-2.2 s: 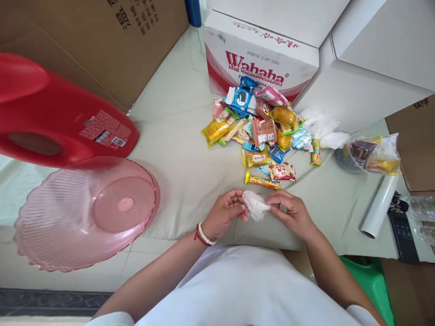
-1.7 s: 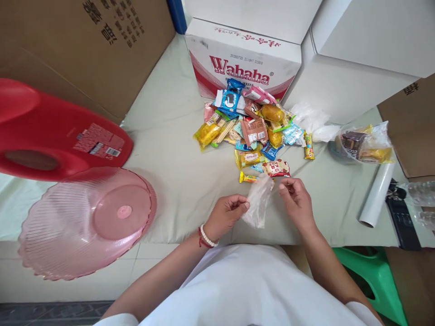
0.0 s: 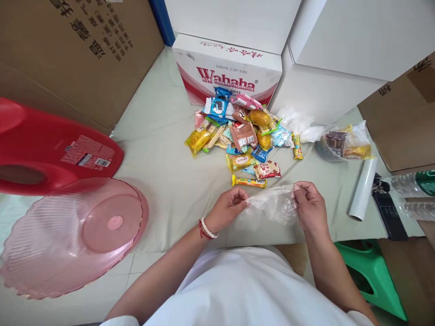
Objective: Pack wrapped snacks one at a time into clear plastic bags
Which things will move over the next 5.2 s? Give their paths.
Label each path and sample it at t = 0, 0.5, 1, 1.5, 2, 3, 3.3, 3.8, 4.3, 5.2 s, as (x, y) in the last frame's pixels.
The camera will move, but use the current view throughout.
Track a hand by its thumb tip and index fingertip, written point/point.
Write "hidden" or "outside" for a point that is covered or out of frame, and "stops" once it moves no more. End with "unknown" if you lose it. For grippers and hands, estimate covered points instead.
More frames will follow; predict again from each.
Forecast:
clear plastic wrap: (272, 204) (277, 203) (265, 184) (261, 195) (257, 199) (263, 214) (264, 215) (258, 212) (249, 225) (250, 212)
brown snack packet: (243, 135) (243, 135) (243, 135) (243, 135) (243, 135) (243, 135) (243, 135) (247, 139) (257, 206) (250, 206)
left hand: (251, 202)/(246, 203) (276, 206)/(274, 195) (255, 185)/(254, 193) (241, 181)/(246, 188) (246, 185)/(251, 185) (232, 202)/(232, 189) (236, 228)/(236, 196) (231, 244)/(229, 196) (229, 242)/(229, 195) (213, 218)/(214, 221)
right hand: (295, 186)/(296, 188) (276, 199)/(271, 200) (266, 198)/(264, 185) (278, 193)/(277, 195) (266, 195)/(265, 198) (285, 191)/(287, 194) (292, 194)/(294, 197) (258, 152)/(249, 132) (267, 210)/(249, 196) (286, 216)/(278, 213)

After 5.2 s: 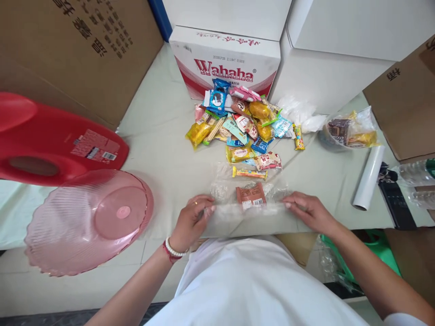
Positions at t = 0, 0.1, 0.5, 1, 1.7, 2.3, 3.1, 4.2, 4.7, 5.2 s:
clear plastic wrap: (250, 201) (247, 196) (250, 190) (252, 193) (251, 192) (252, 195) (261, 191) (416, 108) (361, 119) hidden
brown snack packet: (251, 196) (251, 196) (251, 196) (252, 196) (248, 192) (246, 195) (261, 191) (416, 107) (361, 119) hidden
left hand: (214, 207)/(215, 210) (210, 195)/(208, 195) (221, 221)/(231, 214) (248, 203)/(257, 194) (240, 197)/(235, 196) (224, 193)/(219, 191) (248, 192)/(246, 173) (218, 203)/(216, 197) (217, 205)/(220, 203) (216, 205)/(220, 203)
right hand: (286, 204)/(278, 203) (283, 190)/(277, 186) (273, 166)/(269, 161) (244, 167)/(245, 164) (254, 205)/(245, 204) (254, 209)/(237, 208) (272, 191)/(270, 189) outside (382, 110)/(379, 113) unknown

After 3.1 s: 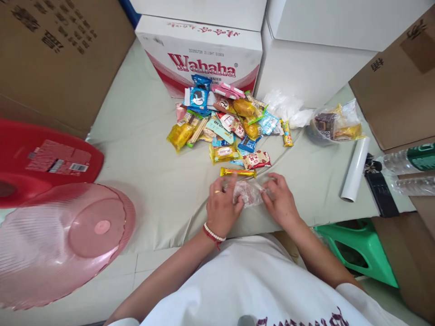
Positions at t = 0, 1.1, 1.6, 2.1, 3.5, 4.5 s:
clear plastic wrap: (249, 193) (397, 98) (346, 111) hidden (344, 112) (344, 112)
brown snack packet: (249, 193) (397, 98) (346, 111) hidden (344, 111) (344, 111)
left hand: (237, 195)/(234, 175) (205, 209)/(204, 202) (205, 211)/(209, 208) (203, 211)/(209, 209) (243, 194)/(242, 198) (237, 199)/(233, 204)
right hand: (261, 191)/(259, 189) (423, 93)/(418, 90) (365, 102)/(363, 105) unknown

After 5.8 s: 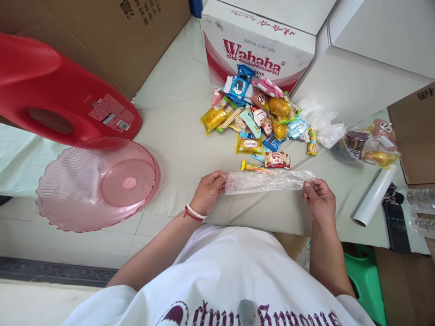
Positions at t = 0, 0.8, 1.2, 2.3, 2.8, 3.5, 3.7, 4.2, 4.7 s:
clear plastic wrap: (266, 182) (259, 181) (256, 188) (250, 187) (251, 195) (247, 197) (244, 191) (252, 199) (252, 191)
left hand: (230, 176)/(229, 179) (233, 177)/(230, 182) (232, 178)/(227, 179) (240, 184)/(238, 187) (245, 181)/(239, 171) (250, 176)/(243, 189) (246, 176)/(245, 186) (245, 173)/(245, 170) (239, 164)/(246, 172)
right hand: (304, 183)/(307, 182) (253, 195)/(245, 194) (269, 208)/(260, 206) (257, 181)/(258, 184) (263, 194)/(261, 195) (252, 195)/(259, 173) (247, 193)/(250, 175) (261, 174)/(260, 177) (274, 167)/(267, 173)

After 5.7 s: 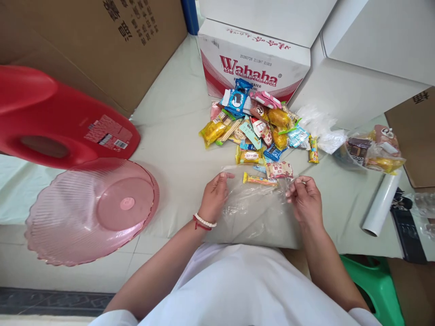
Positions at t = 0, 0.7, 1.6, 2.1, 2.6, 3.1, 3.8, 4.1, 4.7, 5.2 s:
clear plastic wrap: (257, 205) (264, 208) (261, 215) stops
red and cream snack packet: (279, 170) (279, 170) (279, 170) (291, 169) (273, 197) (271, 203) (253, 209) (253, 209) (257, 208) (262, 209)
light blue snack packet: (262, 168) (262, 168) (262, 168) (262, 168) (262, 168) (262, 168) (279, 167) (283, 168) (283, 167) (296, 164)
left hand: (226, 172)/(233, 178) (248, 216)/(248, 189) (243, 245)/(245, 204) (242, 230)/(245, 201) (243, 214)/(246, 194) (242, 225)/(236, 194) (218, 227)/(229, 207) (208, 230)/(224, 228) (245, 220)/(248, 200) (253, 217)/(255, 199)
right hand: (295, 178)/(297, 183) (298, 184)/(299, 189) (283, 175)/(274, 162) (292, 179)/(288, 166) (280, 206)/(270, 189) (273, 212)/(266, 194) (282, 173)/(279, 160) (285, 176)/(278, 163) (285, 176)/(280, 157) (298, 161)/(295, 158)

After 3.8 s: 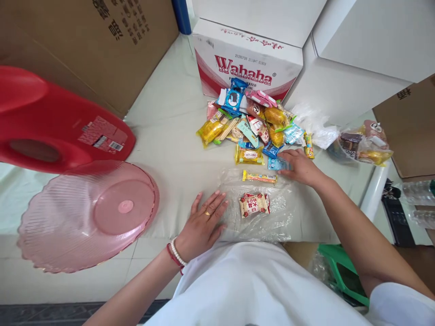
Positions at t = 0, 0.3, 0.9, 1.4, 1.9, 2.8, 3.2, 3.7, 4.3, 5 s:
clear plastic wrap: (257, 210) (257, 210) (257, 210) (257, 210) (257, 210) (257, 210) (260, 212) (266, 209) (262, 207) (256, 203)
red and cream snack packet: (254, 205) (254, 205) (257, 204) (263, 205) (255, 206) hidden hidden (264, 218) (265, 219) (258, 216)
light blue snack packet: (277, 163) (282, 163) (285, 163) (297, 160) (282, 198) (250, 212) (257, 212) (270, 212) (263, 212) (256, 208)
left hand: (220, 224)/(231, 204) (210, 227)/(226, 225) (247, 216)/(248, 197) (255, 213)/(256, 195) (236, 230)/(238, 205) (221, 223)/(229, 211) (236, 226)/(242, 227) (248, 214)/(244, 216) (237, 222)/(258, 201) (227, 205)/(225, 207)
right hand: (280, 169)/(277, 157) (283, 172)/(276, 160) (283, 171)/(277, 153) (295, 156)/(292, 154) (274, 189)/(271, 186) (258, 217)/(253, 209) (259, 220)/(255, 210) (275, 219)/(258, 212) (267, 246)/(255, 214) (266, 217)/(258, 217)

